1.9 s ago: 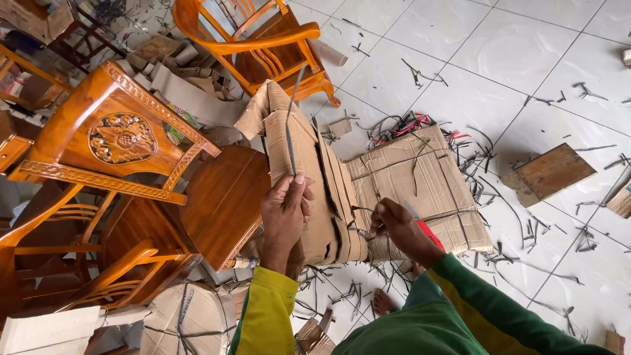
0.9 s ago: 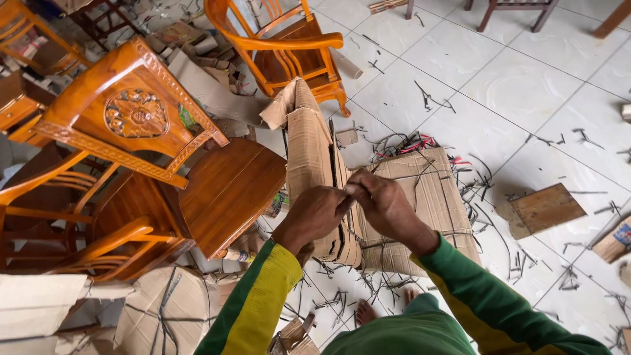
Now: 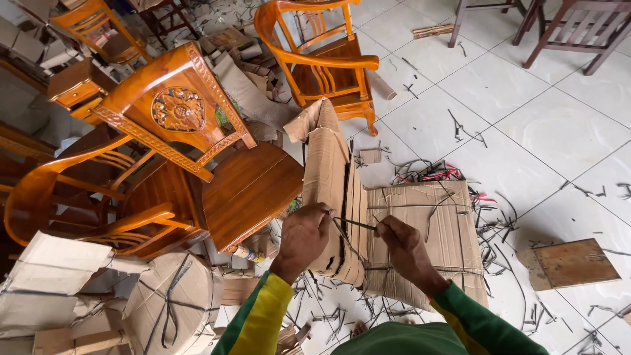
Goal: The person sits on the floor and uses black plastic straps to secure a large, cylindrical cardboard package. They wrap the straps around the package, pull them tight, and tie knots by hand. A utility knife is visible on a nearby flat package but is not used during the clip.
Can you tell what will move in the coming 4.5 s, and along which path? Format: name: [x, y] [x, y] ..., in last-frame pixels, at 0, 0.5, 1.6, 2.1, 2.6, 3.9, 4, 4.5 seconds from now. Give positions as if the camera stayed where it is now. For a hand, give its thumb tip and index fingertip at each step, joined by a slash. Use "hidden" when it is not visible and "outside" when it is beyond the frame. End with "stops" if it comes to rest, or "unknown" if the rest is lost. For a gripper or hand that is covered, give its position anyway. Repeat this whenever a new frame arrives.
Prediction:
black plastic strap: [347, 223] [336, 217] [329, 222] [334, 224] [337, 219] [332, 220] [333, 219] [316, 219]
left hand: [333, 212]/[330, 214] [333, 209]/[328, 215] [320, 216]/[319, 196] [326, 227]/[326, 225] [326, 223]/[326, 228] [308, 203]/[312, 218] [317, 207]/[315, 218] [317, 215]/[316, 214]
right hand: [379, 224]/[374, 234] [338, 234]/[331, 207] [339, 218]/[333, 225] [339, 215]/[337, 223] [338, 212]/[336, 217] [362, 215]/[362, 222] [363, 211]/[363, 218] [313, 207]/[308, 209]

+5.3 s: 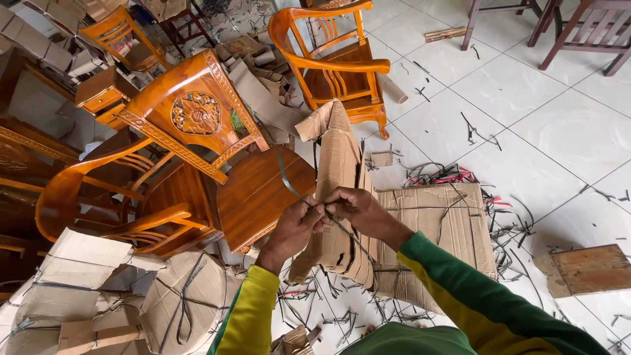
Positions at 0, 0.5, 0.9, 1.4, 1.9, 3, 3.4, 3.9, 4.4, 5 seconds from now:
left hand: [321, 207]/[322, 214] [321, 204]/[321, 213] [321, 200]/[321, 212] [322, 211]/[319, 216] [329, 211]/[321, 212] [320, 217]/[327, 211] [319, 216]/[324, 212] [315, 213]/[320, 202] [321, 216]/[327, 208] [304, 217]/[306, 219]
right hand: [328, 209]/[322, 204] [326, 212]/[319, 201] [324, 203]/[323, 205] [324, 202]/[325, 206] [328, 213]/[326, 219] [335, 210]/[323, 201] [327, 209]/[322, 213] [324, 206]/[322, 208] [328, 203]/[322, 211] [336, 212]/[339, 215]

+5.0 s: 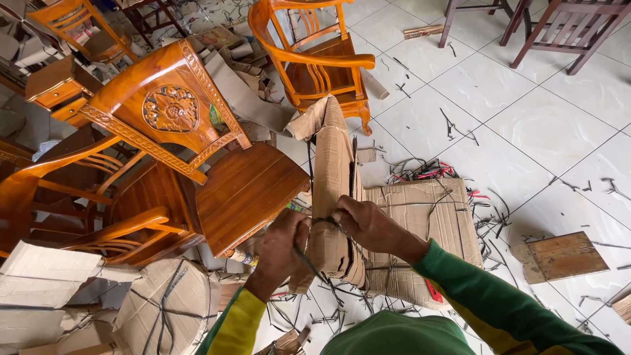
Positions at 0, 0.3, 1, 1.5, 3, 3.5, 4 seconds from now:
left hand: [304, 221]/[305, 223] [302, 206]/[306, 215] [303, 220]/[297, 221] [293, 295]/[296, 303] [322, 212]/[295, 191] [307, 170]/[317, 189] [319, 247]/[325, 254]
right hand: [337, 215]/[339, 217] [332, 215]/[330, 219] [337, 224]/[339, 229] [349, 264]/[349, 274] [339, 270]/[339, 278] [406, 278]/[403, 283] [391, 275]/[394, 283]

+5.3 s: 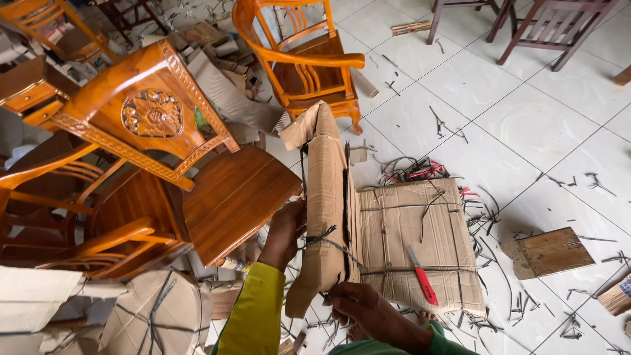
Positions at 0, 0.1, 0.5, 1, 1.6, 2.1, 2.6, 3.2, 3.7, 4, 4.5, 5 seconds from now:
long black plastic strap: [303, 173] [303, 173] [297, 157] [300, 160] [291, 255] [275, 291] [248, 296] [207, 336] outside outside outside outside
left hand: [304, 202]/[304, 209] [298, 187]/[306, 192] [295, 169]/[296, 170] [292, 160]/[301, 154] [270, 237]/[272, 249] [230, 287]/[241, 300] [179, 307]/[189, 311] outside outside outside outside outside
right hand: [334, 301]/[326, 308] [334, 299]/[333, 307] [329, 293]/[338, 305] [333, 286]/[330, 301] [318, 322]/[307, 310] [302, 342]/[292, 344] [301, 351]/outside [247, 350]/[229, 315] outside outside outside outside

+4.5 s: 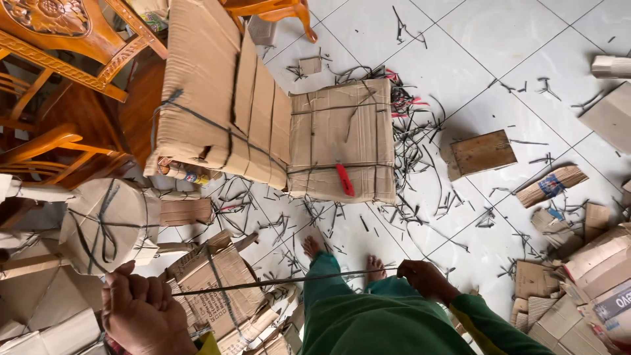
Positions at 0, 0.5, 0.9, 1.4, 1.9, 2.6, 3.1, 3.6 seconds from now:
long black plastic strap: [284, 281] [308, 306] [307, 339] outside outside [298, 351] [358, 287] [422, 234]
left hand: [122, 272]/[131, 272] [115, 308]/[136, 291] outside outside outside outside [220, 263]/[231, 253] [374, 238]/[378, 243]
right hand: [405, 273]/[401, 280] [440, 293]/[434, 300] [454, 300]/[445, 298] [432, 301]/[437, 306] [426, 284]/[433, 292] [458, 322]/[449, 316] [475, 287]/[479, 297] [482, 234]/[479, 236]

